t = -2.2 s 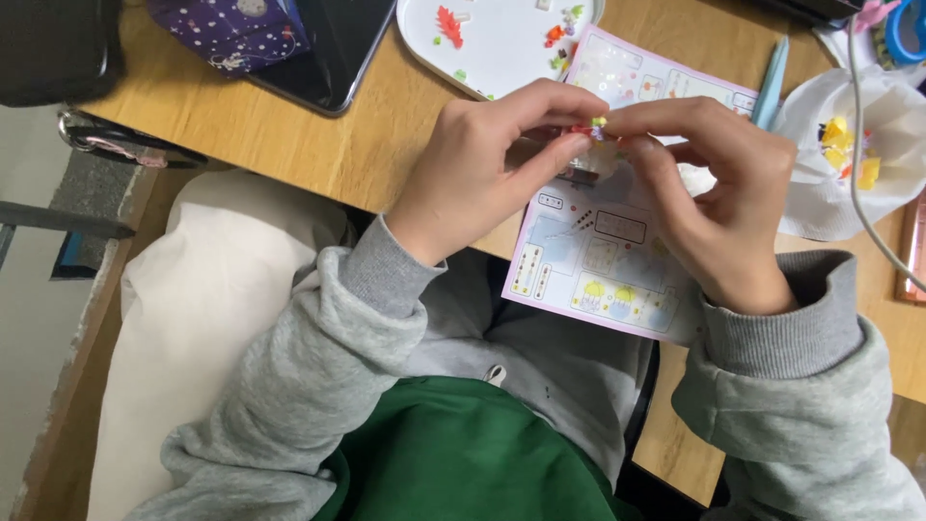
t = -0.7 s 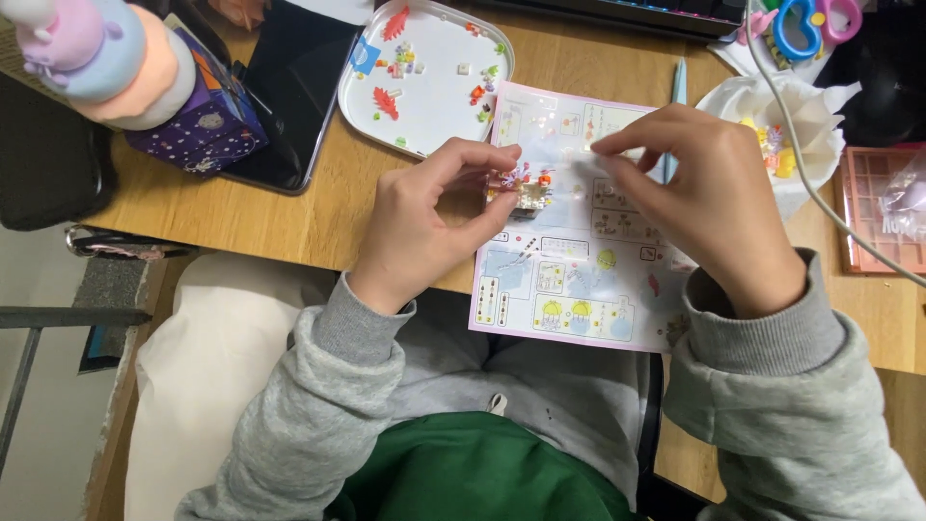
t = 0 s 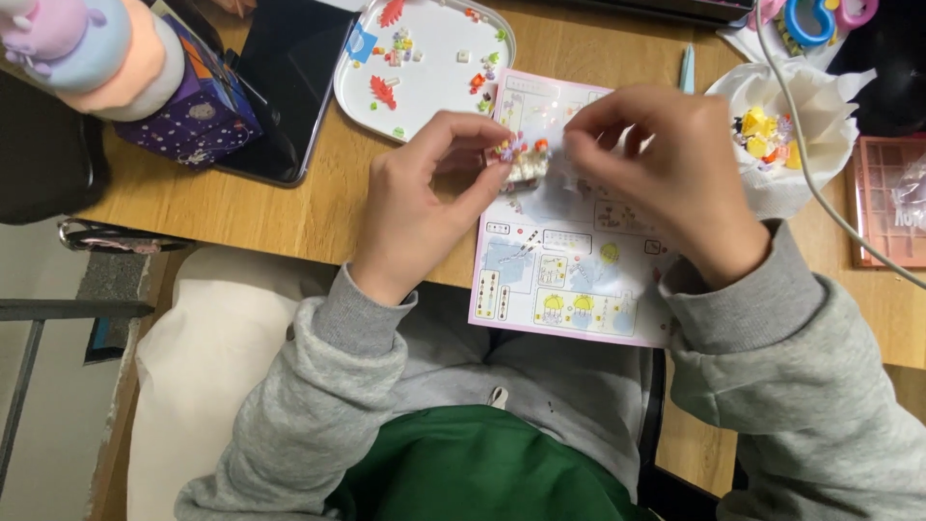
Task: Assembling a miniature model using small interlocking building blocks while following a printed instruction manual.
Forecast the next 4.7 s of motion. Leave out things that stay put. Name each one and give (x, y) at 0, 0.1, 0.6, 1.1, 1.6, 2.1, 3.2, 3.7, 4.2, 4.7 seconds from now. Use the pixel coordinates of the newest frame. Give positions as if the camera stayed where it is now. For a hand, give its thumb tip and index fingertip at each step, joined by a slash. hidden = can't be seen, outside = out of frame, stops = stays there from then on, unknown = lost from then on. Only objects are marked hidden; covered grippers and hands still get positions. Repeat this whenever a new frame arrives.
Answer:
small multicolored block model: (519, 161) (518, 155) (513, 177) stops
tiny pale pink block piece: hidden hidden (557, 153) (567, 195) (559, 193) hidden hidden hidden hidden hidden
left hand: (508, 168)/(507, 139) (509, 164)/(505, 133) (558, 167)/(547, 155) (559, 190)/(543, 187) (508, 213)/(486, 127) (505, 202)/(510, 139) (508, 203)/(513, 149) stops
right hand: (571, 138)/(573, 140) (586, 122)/(585, 123) (571, 151)/(569, 154) (577, 199)/(585, 190) (566, 196)/(566, 195) (550, 156)/(550, 167) (551, 149)/(553, 156) (548, 147)/(548, 151) (548, 143)/(552, 159) (552, 143)/(562, 156)

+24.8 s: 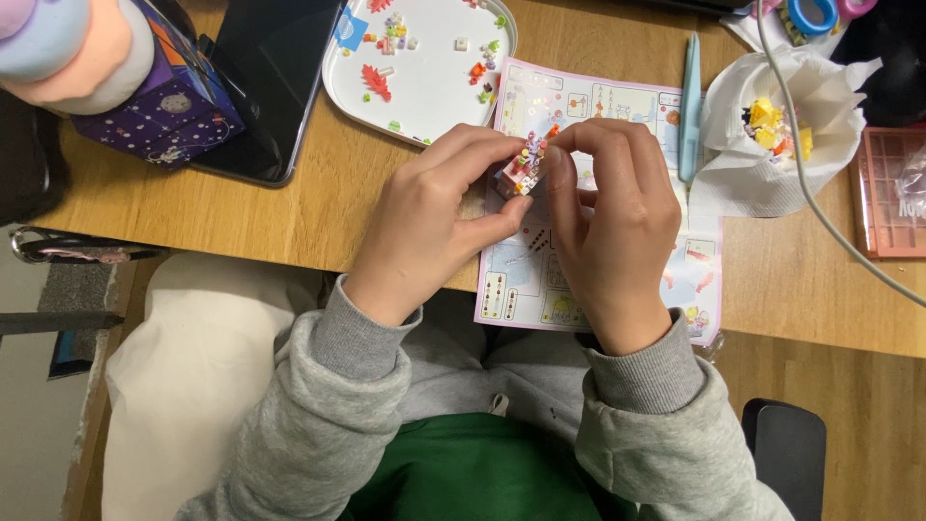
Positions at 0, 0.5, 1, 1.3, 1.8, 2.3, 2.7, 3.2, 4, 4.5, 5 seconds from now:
small multicolored block model: (524, 165) (524, 164) (523, 165) (524, 166) (524, 162) (534, 171) (534, 171) (534, 171) (526, 170) (576, 104) outside
tiny pale pink block piece: hidden hidden hidden hidden hidden (579, 199) (569, 234) (550, 254) (692, 193) (663, 114) outside
left hand: (519, 199)/(525, 143) (522, 198)/(525, 140) (521, 200)/(524, 142) (519, 199)/(522, 142) (498, 193)/(528, 132) (569, 208)/(566, 191) (554, 240)/(548, 225) (540, 258)/(530, 250) (522, 199)/(517, 135) (578, 127)/(587, 122) outside
right hand: (565, 145)/(565, 145) (567, 145)/(567, 145) (566, 143)/(565, 145) (561, 150)/(558, 148) (585, 152)/(582, 153) (581, 197)/(565, 209) (583, 229)/(579, 234) (559, 253)/(566, 260) (708, 200)/(706, 196) (672, 123)/(669, 109) outside

